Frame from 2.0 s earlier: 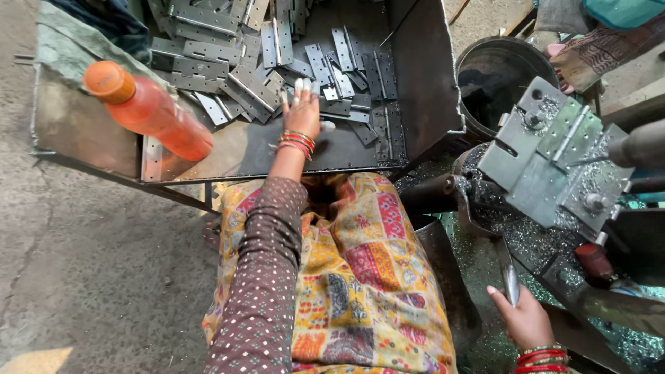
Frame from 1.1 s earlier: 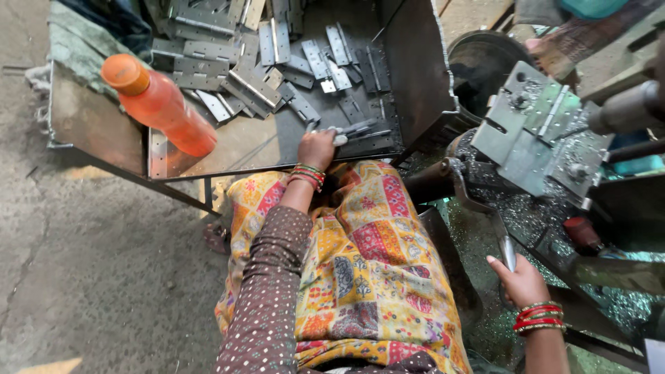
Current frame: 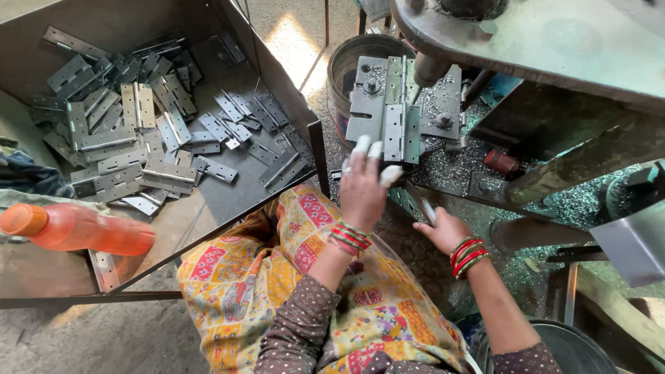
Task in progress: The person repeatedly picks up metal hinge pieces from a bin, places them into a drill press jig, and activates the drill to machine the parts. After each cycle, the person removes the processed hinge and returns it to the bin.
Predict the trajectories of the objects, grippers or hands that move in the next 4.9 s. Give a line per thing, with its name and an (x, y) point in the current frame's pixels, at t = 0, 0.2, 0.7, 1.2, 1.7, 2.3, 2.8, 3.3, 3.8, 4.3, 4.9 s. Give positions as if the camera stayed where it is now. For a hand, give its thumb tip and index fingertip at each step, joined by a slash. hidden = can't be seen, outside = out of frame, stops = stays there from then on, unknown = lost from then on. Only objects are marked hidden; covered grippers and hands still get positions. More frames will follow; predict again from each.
steel butt hinge: (401, 133) (402, 131) (400, 123) (398, 132) (396, 137) (398, 135) (400, 120) (399, 122) (402, 115) (402, 94) (401, 90)
left hand: (393, 169)/(375, 146) (404, 157)/(394, 141) (400, 151)/(392, 139) (402, 164)/(392, 158) (401, 159)/(390, 145) (400, 161)/(388, 147) (394, 145)/(389, 132) (393, 148)/(387, 136) (400, 139)/(394, 133) (399, 126)/(396, 123) (393, 117)/(393, 116)
right hand: (415, 224)/(437, 222) (414, 223)/(439, 222) (413, 227)/(434, 229) (411, 222)/(435, 220) (411, 222)/(435, 221) (413, 223)/(436, 221) (416, 224)/(438, 225) (415, 235)/(434, 235) (419, 235)/(438, 235) (418, 229)/(438, 228) (413, 231)/(432, 232)

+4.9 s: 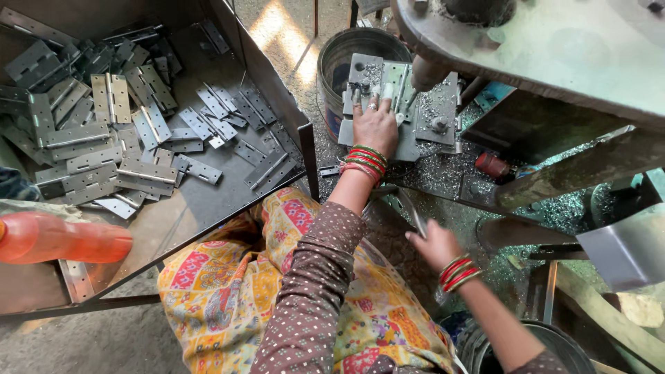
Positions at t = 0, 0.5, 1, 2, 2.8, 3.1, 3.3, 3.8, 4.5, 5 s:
steel butt hinge: (399, 89) (401, 82) (399, 100) (389, 110) (402, 128) (399, 126) (395, 109) (397, 95) (395, 80) (395, 78)
left hand: (390, 119)/(390, 117) (390, 110)/(390, 110) (391, 138)/(391, 138) (398, 128)/(397, 119) (393, 145)/(389, 137) (393, 145)/(388, 136) (390, 132)/(386, 126) (393, 129)/(390, 124) (394, 132)/(392, 127) (276, 176)/(250, 148)

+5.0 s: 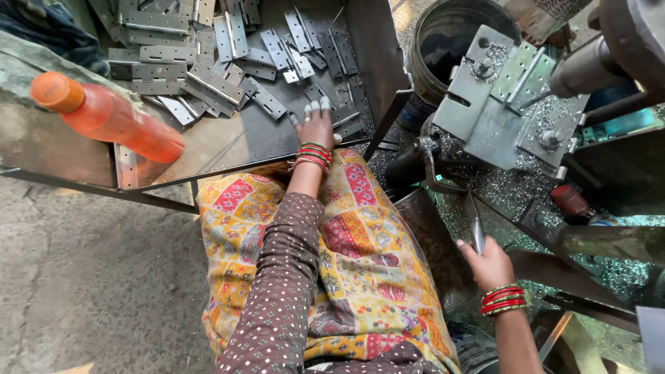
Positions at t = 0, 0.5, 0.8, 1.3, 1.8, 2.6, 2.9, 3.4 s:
steel butt hinge: (347, 122) (346, 127) (348, 94) (510, 154) (519, 131) (507, 138) (515, 109) (521, 100)
metal drill press lever: (474, 221) (476, 221) (472, 224) (467, 227) (461, 227) (459, 226) (452, 224) (450, 226)
left hand: (339, 136)/(325, 98) (328, 130)/(333, 118) (333, 103)/(324, 80) (491, 186)/(477, 138) (496, 153)/(483, 137) (484, 156)/(477, 142) (495, 134)/(483, 118) (489, 131)/(485, 126)
right hand: (459, 242)/(473, 251) (460, 242)/(472, 252) (457, 244)/(472, 255) (453, 244)/(474, 249) (450, 242)/(467, 248) (449, 243)/(468, 247) (443, 239)/(459, 241) (441, 243)/(458, 247)

